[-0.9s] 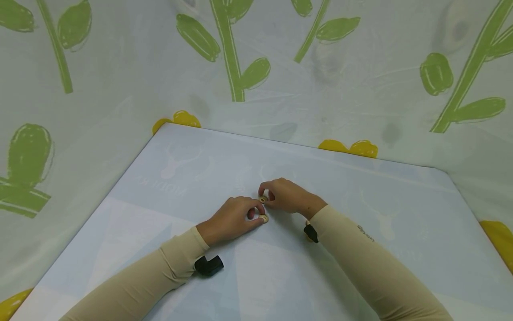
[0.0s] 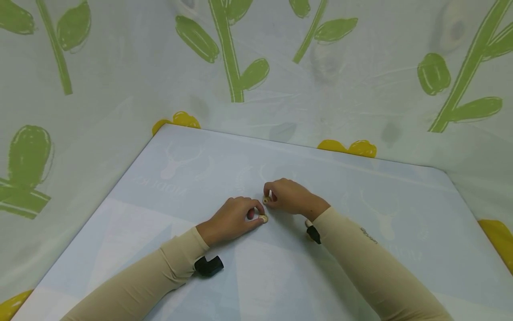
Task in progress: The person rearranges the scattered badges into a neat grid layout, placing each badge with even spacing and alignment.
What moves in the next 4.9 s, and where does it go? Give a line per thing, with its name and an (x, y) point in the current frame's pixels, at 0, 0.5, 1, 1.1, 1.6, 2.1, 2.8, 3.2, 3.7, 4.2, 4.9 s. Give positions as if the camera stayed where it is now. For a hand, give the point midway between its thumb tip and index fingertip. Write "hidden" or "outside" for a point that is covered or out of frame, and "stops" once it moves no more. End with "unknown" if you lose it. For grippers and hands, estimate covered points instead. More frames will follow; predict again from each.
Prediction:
small round wooden badge: (266, 201) (278, 199) (292, 203) (294, 204) (307, 212) (314, 222) (323, 236) (329, 240) (335, 243) (340, 243) (340, 242)
right hand: (266, 203) (278, 203) (291, 207) (293, 208) (305, 216) (315, 226) (322, 239) (328, 244) (334, 246) (338, 247) (339, 245)

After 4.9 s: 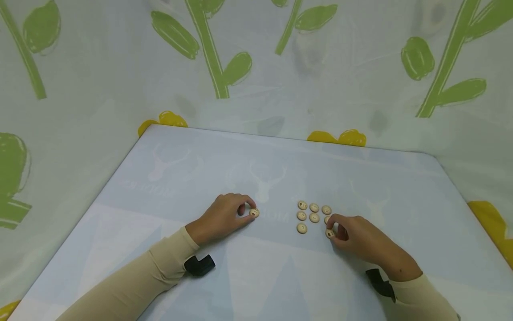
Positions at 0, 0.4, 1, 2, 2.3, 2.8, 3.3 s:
small round wooden badge: (254, 212) (255, 212) (260, 211) (299, 217) (305, 221) (311, 227) (315, 230)
left hand: (254, 215) (254, 214) (259, 213) (298, 220) (305, 224) (311, 228) (314, 231)

